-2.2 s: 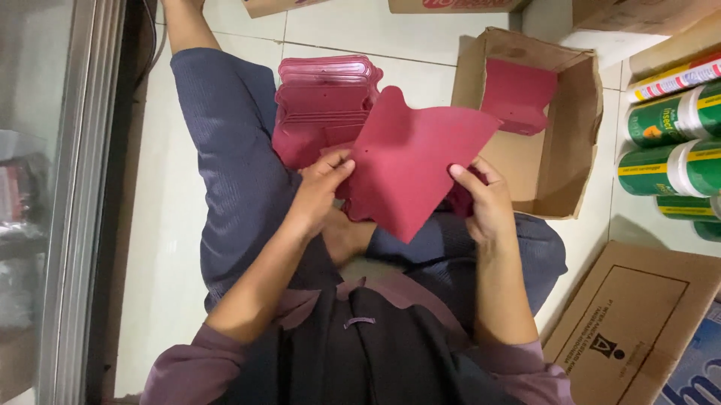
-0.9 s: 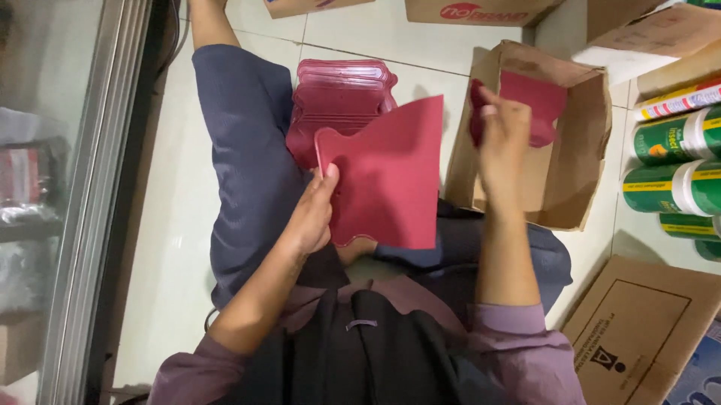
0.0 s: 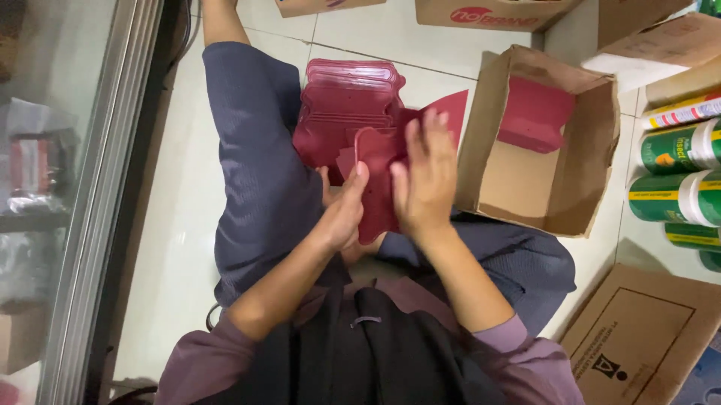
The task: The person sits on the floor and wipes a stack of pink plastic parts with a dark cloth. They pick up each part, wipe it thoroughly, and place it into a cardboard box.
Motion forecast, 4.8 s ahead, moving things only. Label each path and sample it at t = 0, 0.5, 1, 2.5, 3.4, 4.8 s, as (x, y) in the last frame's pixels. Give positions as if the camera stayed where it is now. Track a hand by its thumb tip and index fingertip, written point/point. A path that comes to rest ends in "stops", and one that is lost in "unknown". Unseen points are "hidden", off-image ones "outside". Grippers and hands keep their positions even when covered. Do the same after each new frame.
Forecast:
pink plastic part: (400, 169) (410, 176) (401, 169) (395, 134) (439, 133) (398, 162)
dark maroon cloth: (415, 124) (493, 121) (432, 114) (399, 178) (479, 216) (451, 123)
left hand: (362, 168)/(330, 163) (357, 155)/(328, 161) (366, 146)/(340, 152) (335, 123)/(386, 135) (375, 141)/(368, 146) (371, 171)/(332, 163)
right hand: (394, 165)/(410, 123) (501, 135)/(508, 101) (415, 148)/(431, 108) (393, 201)/(396, 177) (460, 191)/(477, 175) (425, 150)/(443, 120)

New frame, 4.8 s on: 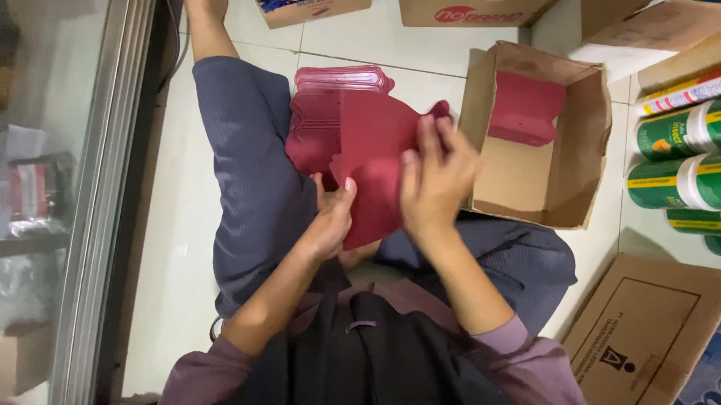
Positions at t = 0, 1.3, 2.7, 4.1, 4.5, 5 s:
pink plastic part: (385, 163) (381, 145) (354, 121) (526, 105) stops
dark maroon cloth: (431, 121) (353, 179) (460, 193) (492, 149) (526, 157) (498, 172)
left hand: (358, 174)/(321, 168) (330, 164)/(315, 169) (339, 160)/(344, 146) (376, 188)/(375, 158) (381, 185)/(372, 148) (396, 227)/(406, 179)
right hand: (408, 150)/(424, 119) (351, 199)/(344, 178) (471, 169)/(459, 171) (500, 129)/(494, 139) (542, 132)/(533, 136) (514, 152)/(506, 153)

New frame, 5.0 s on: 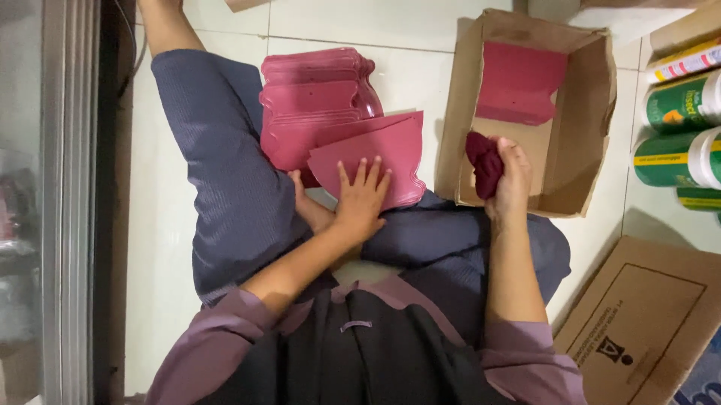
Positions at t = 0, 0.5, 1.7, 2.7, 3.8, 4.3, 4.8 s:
pink plastic part: (367, 165) (366, 161) (338, 161) (363, 194) (377, 187) (354, 156) (330, 146)
dark maroon cloth: (484, 163) (474, 167) (332, 235) (436, 97) hidden (369, 154) (389, 174)
left hand: (381, 223)/(388, 173) (370, 203)/(384, 175) (322, 154)/(335, 157) (307, 191)/(288, 178) (276, 139)/(276, 151) (278, 129)/(318, 147) (269, 129)/(342, 124)
right hand: (502, 141)/(493, 142) (491, 145)/(483, 145) (328, 253)/(325, 240) (445, 112)/(444, 83) (306, 200)/(306, 148) (342, 193)/(364, 145) (372, 213)/(386, 172)

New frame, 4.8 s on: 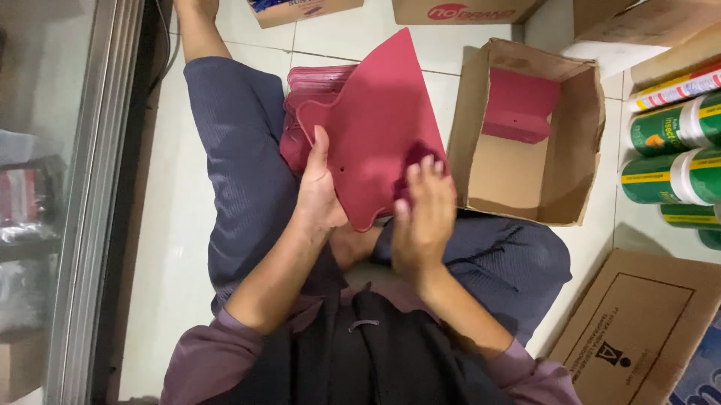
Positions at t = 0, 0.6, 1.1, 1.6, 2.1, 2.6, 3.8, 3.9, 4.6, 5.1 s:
pink plastic part: (377, 135) (355, 122) (412, 136) (399, 141) (391, 140) (409, 152) (375, 125) (381, 124) (408, 194) (585, 112)
dark maroon cloth: (417, 169) (451, 204) (371, 202) (418, 135) (429, 134) (405, 109) (427, 124) (418, 132) (455, 219) (542, 162)
left hand: (318, 122)/(380, 121) (305, 125)/(328, 114) (348, 142)/(354, 150) (357, 169)/(321, 165) (351, 183)/(313, 173) (356, 192)/(342, 172) (334, 157)/(307, 174) (333, 154)/(308, 174) (355, 207)/(391, 187) (375, 189)/(378, 161)
right hand: (401, 204)/(414, 168) (478, 172)/(455, 166) (358, 238)/(357, 202) (394, 153)/(416, 111) (403, 158)/(433, 122) (359, 154)/(379, 106) (411, 155)/(422, 122) (392, 167)/(401, 135) (481, 169)/(435, 183) (568, 131)/(575, 133)

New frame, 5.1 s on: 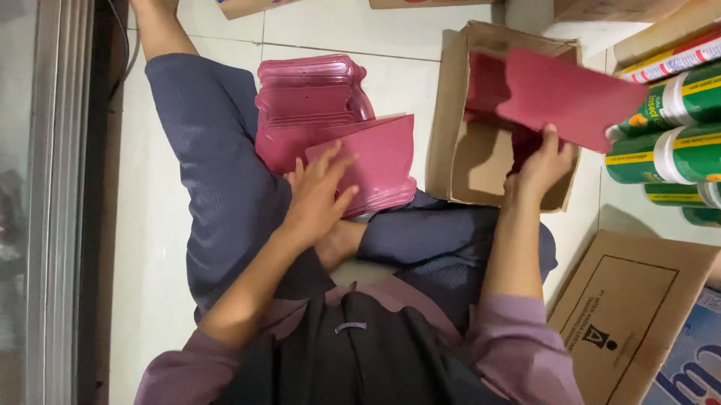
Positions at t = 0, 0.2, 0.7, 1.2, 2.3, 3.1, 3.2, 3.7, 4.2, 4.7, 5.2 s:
pink plastic part: (567, 99) (515, 85) (505, 83) (500, 90) stops
pink plastic part: (366, 164) (366, 164) (366, 164) (366, 164) (362, 152) (379, 163) (383, 174) (384, 182) (381, 168) (378, 159) (393, 164)
dark maroon cloth: (526, 150) (497, 134) (471, 128) (495, 129) (399, 192) (324, 182) (330, 158) (355, 127) (431, 133) (395, 93) (354, 113)
left hand: (355, 188)/(356, 158) (352, 200)/(354, 171) (357, 193)/(353, 168) (373, 191)/(362, 147) (362, 168)/(367, 166) (305, 183)/(286, 167) (306, 167)/(285, 174) (347, 191)/(331, 171) (320, 179)/(297, 169) (337, 178)/(295, 171) (340, 184)/(288, 176)
right hand: (551, 117)/(558, 118) (511, 108)/(516, 108) (482, 109)/(484, 116) (519, 114)/(511, 122) (387, 199)/(393, 186) (314, 227)/(308, 188) (329, 205)/(321, 165) (357, 173)/(341, 137) (420, 168)/(440, 125) (356, 153)/(380, 97) (333, 166)/(335, 123)

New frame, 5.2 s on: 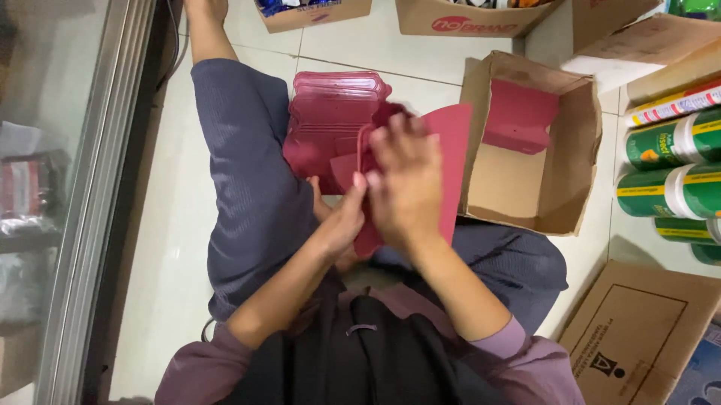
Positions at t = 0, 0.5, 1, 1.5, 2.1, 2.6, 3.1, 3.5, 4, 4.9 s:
pink plastic part: (415, 178) (382, 154) (377, 142) (360, 127) (389, 153) (403, 154) (399, 161) (418, 164) (383, 144) (417, 178)
dark maroon cloth: (391, 124) (413, 137) (433, 148) (462, 171) (420, 206) (423, 132) (453, 109) (378, 130) (417, 139) (456, 229)
left hand: (363, 193)/(314, 181) (338, 157)/(363, 164) (328, 137)/(373, 138) (306, 133)/(335, 127) (360, 157)/(378, 141) (377, 179)/(379, 158) (368, 184)/(369, 164) (362, 179)/(352, 161) (344, 168)/(327, 170) (370, 191)/(379, 177)
right hand: (365, 171)/(374, 131) (394, 172)/(403, 135) (415, 175)/(429, 143) (460, 184)/(464, 168) (401, 213)/(406, 195) (405, 157)/(417, 130) (444, 135)/(456, 98) (362, 162)/(362, 131) (397, 168)/(410, 136) (495, 183)/(448, 206)

